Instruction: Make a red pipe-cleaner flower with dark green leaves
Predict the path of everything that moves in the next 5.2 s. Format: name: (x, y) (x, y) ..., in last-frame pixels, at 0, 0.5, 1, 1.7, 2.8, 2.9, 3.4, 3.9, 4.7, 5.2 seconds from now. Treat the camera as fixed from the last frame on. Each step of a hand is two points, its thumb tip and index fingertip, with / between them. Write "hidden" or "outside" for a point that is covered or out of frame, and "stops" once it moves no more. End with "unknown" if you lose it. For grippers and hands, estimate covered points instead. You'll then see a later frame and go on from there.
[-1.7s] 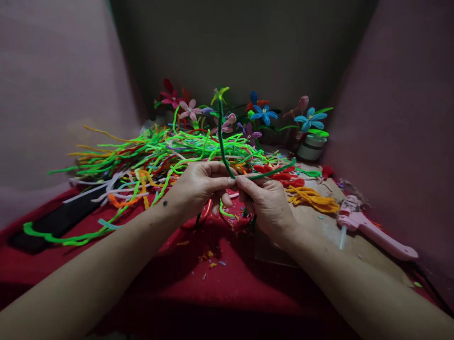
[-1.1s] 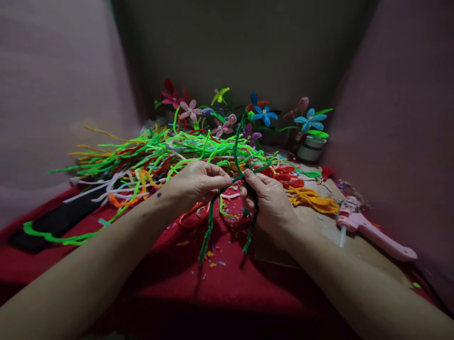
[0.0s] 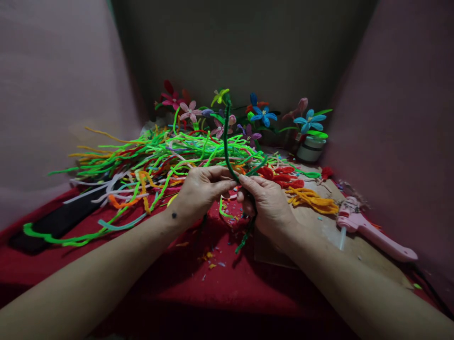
dark green pipe-cleaner leaf: (238, 181) (239, 182) (236, 179) (241, 176) (261, 173) (264, 176) (253, 180) (240, 184) (237, 193) (217, 188)
left hand: (242, 184)/(245, 183) (234, 186)/(234, 184) (232, 181)/(237, 176) (238, 178)/(243, 177) (271, 217)/(262, 224) (272, 222)/(261, 229) (245, 173)/(246, 178) (233, 162)/(239, 175) (237, 167)/(221, 184) (203, 144)/(197, 154)
right hand: (239, 174)/(241, 188) (241, 173)/(237, 188) (234, 182)/(236, 186) (231, 179)/(247, 195) (270, 158)/(275, 160) (271, 162)/(278, 163) (250, 180)/(254, 186) (237, 187)/(247, 193) (239, 200)/(247, 204) (223, 202)/(226, 208)

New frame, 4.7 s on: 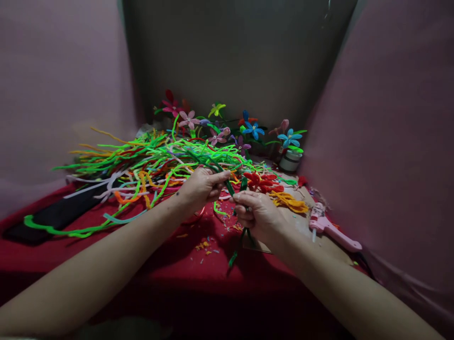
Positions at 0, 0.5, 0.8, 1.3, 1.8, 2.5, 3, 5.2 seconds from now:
dark green pipe-cleaner leaf: (232, 192) (216, 188) (216, 184) (223, 181) (218, 187) (210, 184) (209, 182) (218, 183)
left hand: (233, 172)/(219, 185) (206, 152)/(200, 160) (197, 141)/(193, 150) (229, 177)/(226, 179) (212, 163)/(211, 166) (199, 152)/(198, 156) (195, 151)/(196, 153) (207, 161)/(209, 162)
right hand: (233, 197)/(239, 201) (221, 198)/(223, 202) (219, 190)/(218, 195) (226, 186)/(224, 188) (218, 201)/(220, 203) (216, 207)/(220, 206) (216, 205)/(227, 207) (240, 186)/(232, 182)

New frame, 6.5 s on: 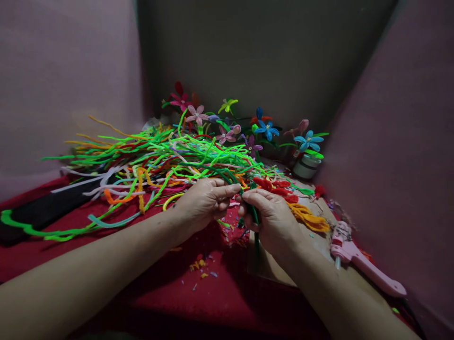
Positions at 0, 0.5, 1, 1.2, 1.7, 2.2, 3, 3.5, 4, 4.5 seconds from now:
dark green pipe-cleaner leaf: (243, 191) (244, 191) (244, 193) (244, 195) (244, 193) (242, 199) (241, 203) (238, 204) (236, 204) (247, 192)
left hand: (244, 186)/(229, 197) (240, 188)/(232, 201) (243, 191)/(236, 198) (246, 194)/(242, 199) (240, 194)/(247, 195) (235, 197)/(245, 191) (235, 202)/(242, 200) (239, 207)/(225, 209) (236, 205)/(221, 206) (241, 190)/(241, 184)
right hand: (243, 195)/(242, 202) (245, 192)/(241, 197) (246, 195)/(244, 200) (248, 195)/(246, 200) (247, 193)/(248, 200) (246, 194)/(246, 202) (243, 202)/(247, 211) (247, 212)/(246, 226) (243, 213)/(241, 222) (252, 193)/(253, 207)

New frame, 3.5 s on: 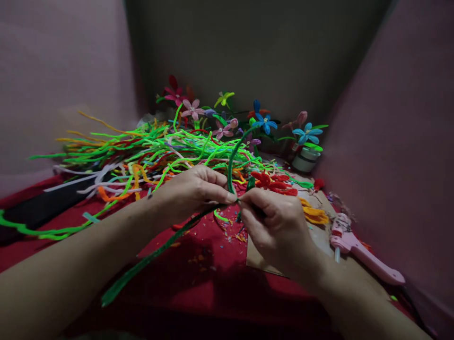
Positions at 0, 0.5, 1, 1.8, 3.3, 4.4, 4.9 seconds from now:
dark green pipe-cleaner leaf: (235, 197) (233, 197) (244, 185) (235, 195) (220, 187) (219, 189) (237, 211)
left hand: (236, 201)/(222, 203) (233, 199)/(218, 200) (237, 183)/(238, 176) (242, 198)/(223, 207) (213, 167)/(196, 173) (212, 169)/(198, 174) (236, 197)/(219, 205)
right hand: (244, 206)/(244, 220) (241, 206)/(238, 216) (250, 186)/(250, 200) (241, 210)/(240, 223) (224, 208)/(229, 219) (215, 229)/(213, 221) (224, 203)/(221, 217)

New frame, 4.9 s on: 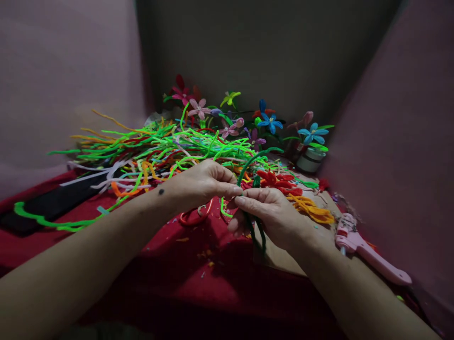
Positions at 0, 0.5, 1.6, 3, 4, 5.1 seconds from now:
dark green pipe-cleaner leaf: (246, 208) (251, 208) (250, 217) (251, 217) (247, 213) (240, 199)
left hand: (245, 194)/(229, 201) (240, 193)/(241, 197) (243, 196)/(240, 200) (240, 192)/(243, 201) (247, 180)/(244, 192) (244, 176)/(226, 183)
right hand: (234, 199)/(231, 213) (231, 198)/(240, 215) (250, 194)/(247, 203) (241, 201)/(240, 205) (237, 201)/(237, 207) (235, 203)/(232, 208)

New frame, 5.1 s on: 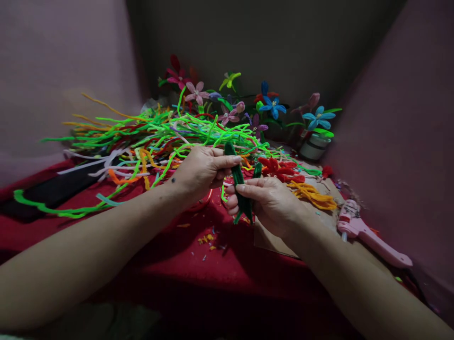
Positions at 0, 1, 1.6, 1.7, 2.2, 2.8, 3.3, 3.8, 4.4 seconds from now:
dark green pipe-cleaner leaf: (240, 184) (236, 180) (238, 178) (239, 178) (238, 174) (239, 175) (240, 174) (241, 173) (236, 169)
left hand: (244, 160)/(225, 168) (243, 167)/(226, 173) (246, 166)/(232, 176) (247, 166)/(231, 177) (244, 162)/(230, 172) (246, 164)/(230, 174) (240, 155)/(226, 159) (246, 163)/(237, 165) (246, 168)/(235, 178)
right hand: (234, 187)/(231, 193) (239, 184)/(232, 186) (236, 183)/(235, 192) (233, 185)/(235, 194) (238, 176)/(238, 193) (238, 181)/(236, 191) (237, 180)/(241, 193) (239, 180)/(242, 190) (240, 177)/(242, 189)

